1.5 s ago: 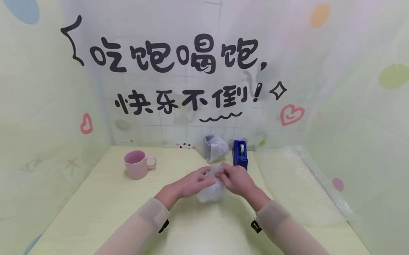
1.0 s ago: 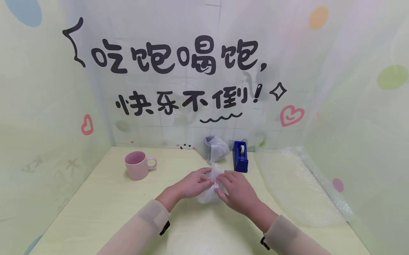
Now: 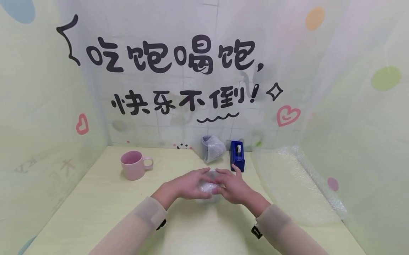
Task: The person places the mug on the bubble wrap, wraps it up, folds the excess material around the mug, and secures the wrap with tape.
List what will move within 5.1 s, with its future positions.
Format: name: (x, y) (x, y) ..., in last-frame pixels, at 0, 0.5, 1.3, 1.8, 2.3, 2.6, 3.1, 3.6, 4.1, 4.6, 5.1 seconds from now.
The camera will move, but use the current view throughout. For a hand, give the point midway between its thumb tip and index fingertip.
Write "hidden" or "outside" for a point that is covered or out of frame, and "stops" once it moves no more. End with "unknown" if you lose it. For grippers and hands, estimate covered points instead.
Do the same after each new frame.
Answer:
strip of clear tape: hidden hidden hidden hidden hidden hidden hidden (240, 157) (240, 162) (238, 173) (236, 179)
right hand: (207, 188) (207, 189) (233, 152) (237, 156) (236, 157) (233, 154) (235, 154) (234, 162) (234, 171) (234, 188) (231, 178)

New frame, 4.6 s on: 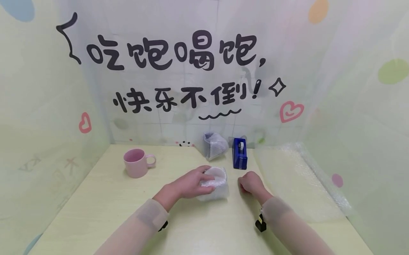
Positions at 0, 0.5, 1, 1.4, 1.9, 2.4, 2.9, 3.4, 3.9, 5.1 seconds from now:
strip of clear tape: (241, 170) (239, 176) (241, 170) (240, 172) (233, 162) (213, 164) (212, 165) (210, 166) (209, 169) hidden
right hand: (236, 185) (233, 175) (235, 163) (234, 165) (227, 158) (209, 161) (208, 158) (206, 163) (206, 163) (207, 167)

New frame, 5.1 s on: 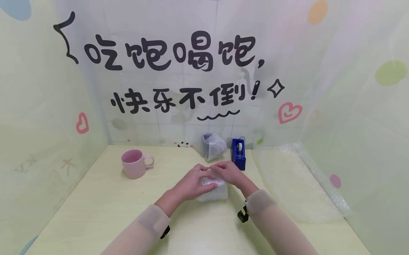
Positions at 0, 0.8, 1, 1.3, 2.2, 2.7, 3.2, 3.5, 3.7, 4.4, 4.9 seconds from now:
pale blue mug in bubble wrap: (213, 186) (213, 186) (214, 186) (213, 186) (210, 187) (207, 187) (207, 185) (200, 176) (199, 172) (191, 151) (191, 149)
left hand: (211, 183) (211, 185) (212, 185) (212, 184) (198, 169) (190, 181) (191, 183) (187, 177) (184, 172) (178, 155) (180, 155)
right hand: (205, 168) (205, 169) (206, 169) (207, 165) (208, 190) (212, 183) (218, 183) (210, 171) (206, 166) (198, 154) (199, 155)

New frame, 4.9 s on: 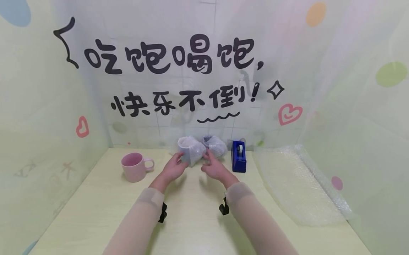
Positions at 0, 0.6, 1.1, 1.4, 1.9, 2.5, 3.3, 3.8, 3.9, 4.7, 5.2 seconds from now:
clear bubble wrap sheet: (300, 185) (300, 185) (301, 186) (300, 164) (247, 179) (213, 208) (208, 212) (208, 211) (208, 211) (208, 206) (208, 206)
left hand: (180, 157) (180, 178) (177, 188) (176, 188) (173, 172) (179, 211) (175, 211) (175, 209) (175, 206) (129, 158) (127, 162)
right hand: (199, 157) (247, 169) (269, 184) (267, 176) (241, 198) (225, 224) (235, 203) unknown

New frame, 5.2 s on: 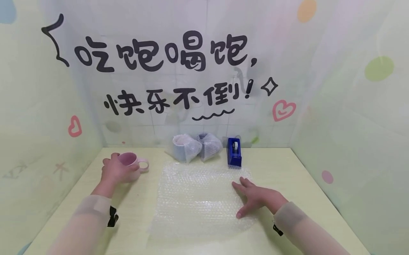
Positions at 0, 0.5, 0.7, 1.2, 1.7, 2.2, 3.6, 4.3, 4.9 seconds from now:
pink mug: (130, 166) (139, 153) (165, 152) (208, 179) (210, 179) (212, 183) stops
left hand: (122, 161) (139, 153) (168, 153) (204, 175) (206, 168) (206, 178) stops

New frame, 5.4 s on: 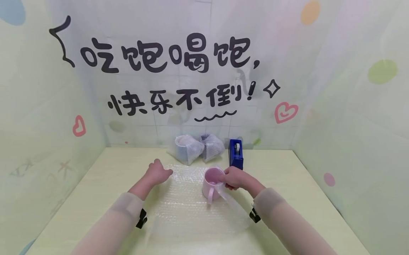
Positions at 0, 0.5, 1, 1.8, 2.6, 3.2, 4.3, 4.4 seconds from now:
clear bubble wrap sheet: (198, 205) (200, 205) (204, 207) (213, 211) (217, 213) stops
left hand: (160, 165) (166, 170) (188, 167) (202, 183) (201, 185) stops

